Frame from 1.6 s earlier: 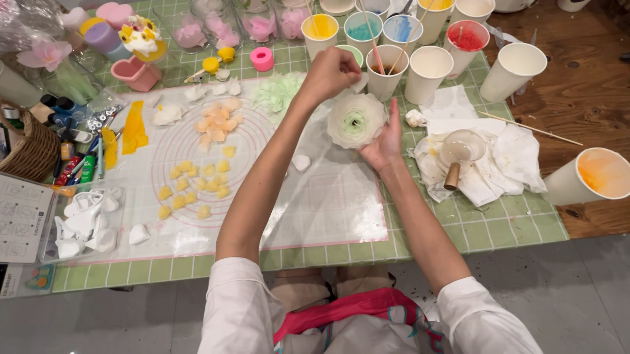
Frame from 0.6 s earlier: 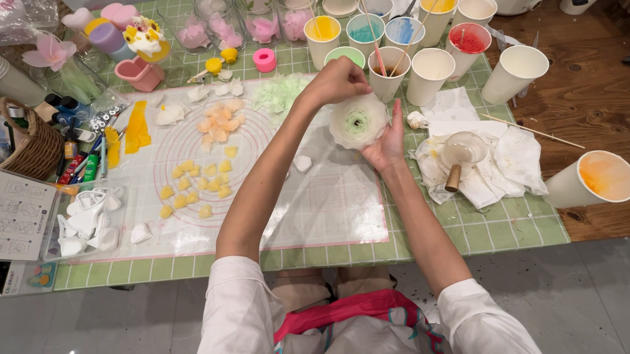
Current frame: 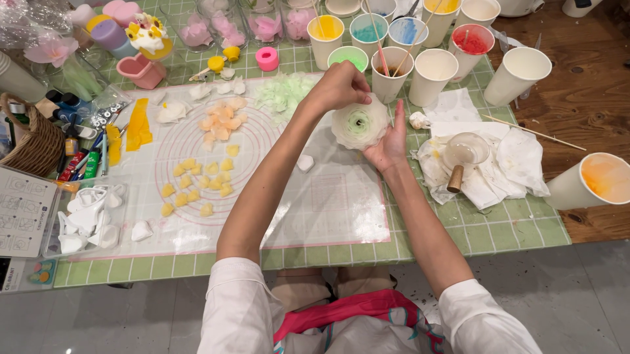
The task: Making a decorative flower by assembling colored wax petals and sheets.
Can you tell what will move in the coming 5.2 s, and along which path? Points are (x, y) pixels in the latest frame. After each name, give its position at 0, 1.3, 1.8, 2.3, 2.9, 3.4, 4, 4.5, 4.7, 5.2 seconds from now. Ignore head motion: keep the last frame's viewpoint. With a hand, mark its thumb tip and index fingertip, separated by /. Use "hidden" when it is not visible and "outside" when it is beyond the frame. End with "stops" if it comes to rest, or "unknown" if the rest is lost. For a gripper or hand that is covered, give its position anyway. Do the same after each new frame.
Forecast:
left hand: (366, 102)/(366, 93) (366, 101)/(366, 94) (370, 94)/(371, 89) (368, 94)/(370, 91) (361, 94)/(362, 90) (359, 93)/(363, 91) (360, 91)/(363, 89) (354, 93)/(358, 88) stops

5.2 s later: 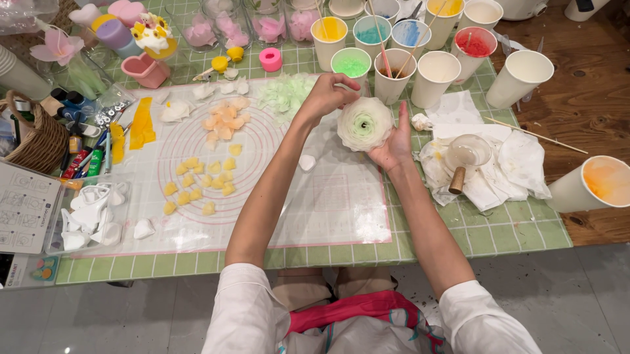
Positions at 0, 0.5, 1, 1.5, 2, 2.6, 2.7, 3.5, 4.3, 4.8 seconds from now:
left hand: (356, 96)/(358, 90) (357, 99)/(356, 90) (359, 89)/(358, 88) (361, 102)/(360, 96) (365, 91)/(364, 88) (361, 109)/(359, 96) (360, 109)/(358, 96) (358, 102)/(356, 88) (371, 99)/(371, 96) (372, 98)/(373, 95)
right hand: (406, 101)/(359, 99) (405, 101)/(360, 100) (407, 102)/(361, 99) (406, 101)/(361, 99) (413, 98)/(362, 101) (422, 101)/(371, 96) (422, 101)/(372, 96) (417, 101)/(369, 97) (409, 98)/(360, 102) (407, 98)/(360, 103)

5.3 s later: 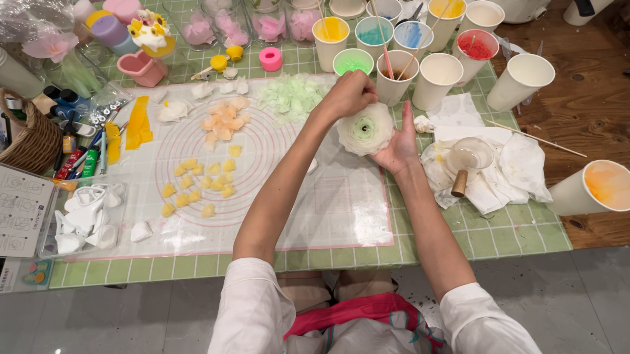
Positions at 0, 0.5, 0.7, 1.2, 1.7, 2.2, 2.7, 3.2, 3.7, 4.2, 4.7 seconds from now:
white wax flower with green center: (365, 128) (365, 124) (365, 124) (361, 130) (362, 130) (369, 120) (380, 112) (368, 115) (357, 140) (356, 153) (356, 155)
left hand: (373, 99)/(374, 97) (371, 93)/(371, 91) (370, 92)/(370, 90) (371, 104)/(371, 99) (371, 100)/(371, 97) (368, 94)/(374, 86) (361, 110)/(363, 98) (349, 107)/(353, 97) (364, 108)/(368, 103) (360, 122)/(367, 121) (361, 124)/(365, 125)
right hand: (410, 102)/(361, 105) (414, 101)/(366, 103) (413, 100)/(365, 103) (405, 100)/(356, 107) (406, 100)/(358, 106) (410, 101)/(367, 101) (408, 108)/(387, 94) (409, 105)/(372, 96) (411, 104)/(353, 117) (401, 105)/(348, 130) (397, 107)/(349, 134)

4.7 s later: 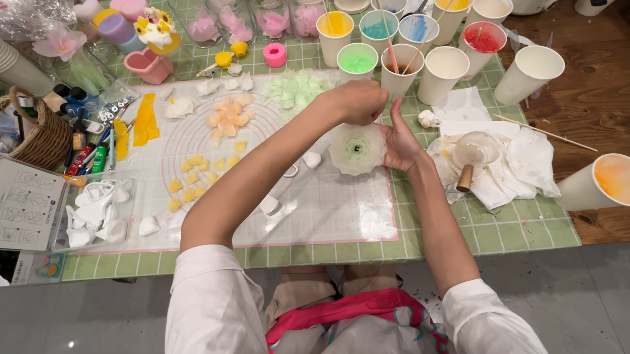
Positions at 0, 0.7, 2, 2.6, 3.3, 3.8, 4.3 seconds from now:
white wax flower with green center: (357, 148) (357, 146) (385, 113) (386, 106) (380, 108) (378, 106) (365, 102)
white wax petal: hidden hidden (198, 103) (196, 94) (190, 86) (412, 49) (487, 130)
left hand: (363, 117)/(367, 118) (365, 116)/(375, 111) (199, 103)/(184, 94) (186, 100)/(180, 95) (180, 85)/(176, 79) (400, 49)/(405, 40) (479, 121)/(487, 118)
right hand: (399, 99)/(351, 127) (398, 100)/(351, 128) (437, 89)/(380, 89) (436, 84)/(384, 82) (432, 86)/(379, 84) (427, 92)/(380, 87) (419, 91)/(372, 87)

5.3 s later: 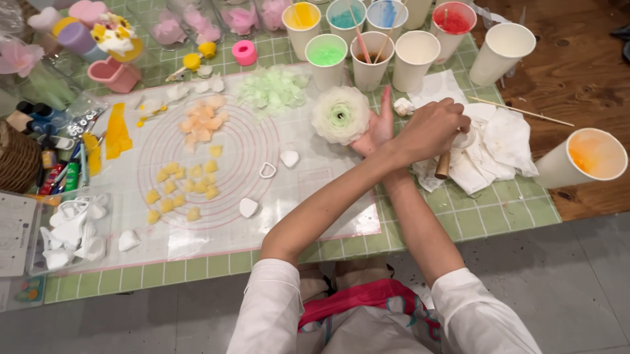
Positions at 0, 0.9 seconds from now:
white wax petal: (463, 136) (353, 87)
left hand: (448, 134)/(461, 129) (350, 78)/(354, 73)

